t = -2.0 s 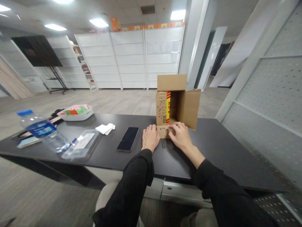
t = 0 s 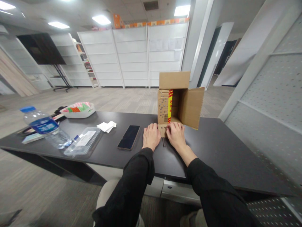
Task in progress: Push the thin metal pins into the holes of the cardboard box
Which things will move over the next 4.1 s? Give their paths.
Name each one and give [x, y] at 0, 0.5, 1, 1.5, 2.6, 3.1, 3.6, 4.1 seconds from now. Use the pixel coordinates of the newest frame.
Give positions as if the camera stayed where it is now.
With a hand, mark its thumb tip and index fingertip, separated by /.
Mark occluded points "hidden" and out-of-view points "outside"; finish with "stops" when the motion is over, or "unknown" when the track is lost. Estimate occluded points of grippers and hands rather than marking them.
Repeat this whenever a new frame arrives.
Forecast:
thin dark metal pin: [167, 127] [167, 127] [166, 128] [167, 128] [168, 139] [166, 143] stops
right hand: [168, 128]/[167, 128] [168, 128]/[167, 129] [168, 130]/[166, 129] [167, 129]/[165, 129] [171, 139]/[169, 140] [169, 145]/[167, 146] stops

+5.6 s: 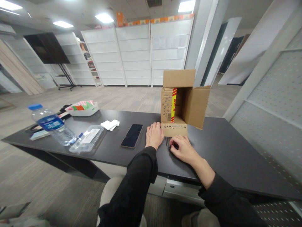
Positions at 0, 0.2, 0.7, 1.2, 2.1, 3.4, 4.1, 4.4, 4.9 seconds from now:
right hand: [173, 146]/[172, 147] [173, 147]/[172, 147] [173, 148]/[171, 148] [173, 147]/[170, 147] [177, 129]/[175, 129] [173, 128]/[172, 127] stops

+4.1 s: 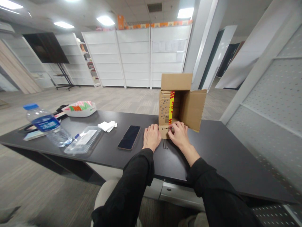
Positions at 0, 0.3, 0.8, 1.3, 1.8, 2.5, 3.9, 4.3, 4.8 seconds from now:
thin dark metal pin: [170, 129] [170, 129] [170, 129] [170, 128] [170, 127] [170, 129] [169, 144] stops
right hand: [170, 130]/[169, 130] [170, 130]/[169, 129] [171, 130]/[169, 129] [171, 130]/[170, 129] [171, 128]/[171, 129] [170, 130]/[170, 131] [172, 148]/[171, 149] stops

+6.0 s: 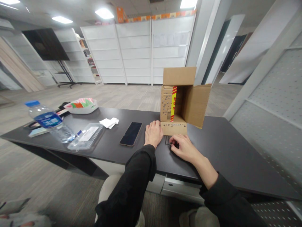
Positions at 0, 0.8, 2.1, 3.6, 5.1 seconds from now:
right hand: [174, 146]/[171, 145] [173, 146]/[172, 147] [173, 147]/[172, 146] [173, 146]/[171, 146] [178, 125]/[175, 123]

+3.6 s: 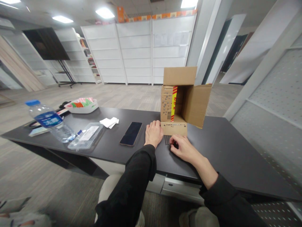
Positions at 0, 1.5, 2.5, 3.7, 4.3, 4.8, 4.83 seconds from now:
right hand: [173, 146]/[171, 146] [178, 125]/[176, 123] [173, 128]/[172, 125] stops

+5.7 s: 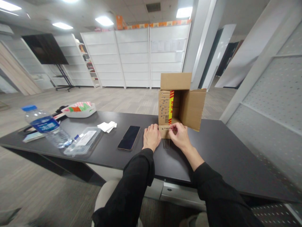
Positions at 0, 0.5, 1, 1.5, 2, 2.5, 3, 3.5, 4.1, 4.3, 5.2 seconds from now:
thin dark metal pin: [170, 128] [171, 131] [172, 144] [171, 145] stops
right hand: [170, 130]/[171, 130] [172, 132]/[173, 133] [175, 146]/[174, 147] [174, 149]/[173, 150] [174, 151]/[172, 151] [174, 150]/[172, 150] [173, 150]/[171, 150] [176, 145]/[174, 144] [171, 149]/[169, 147] [170, 148]/[169, 145] [168, 149]/[166, 145]

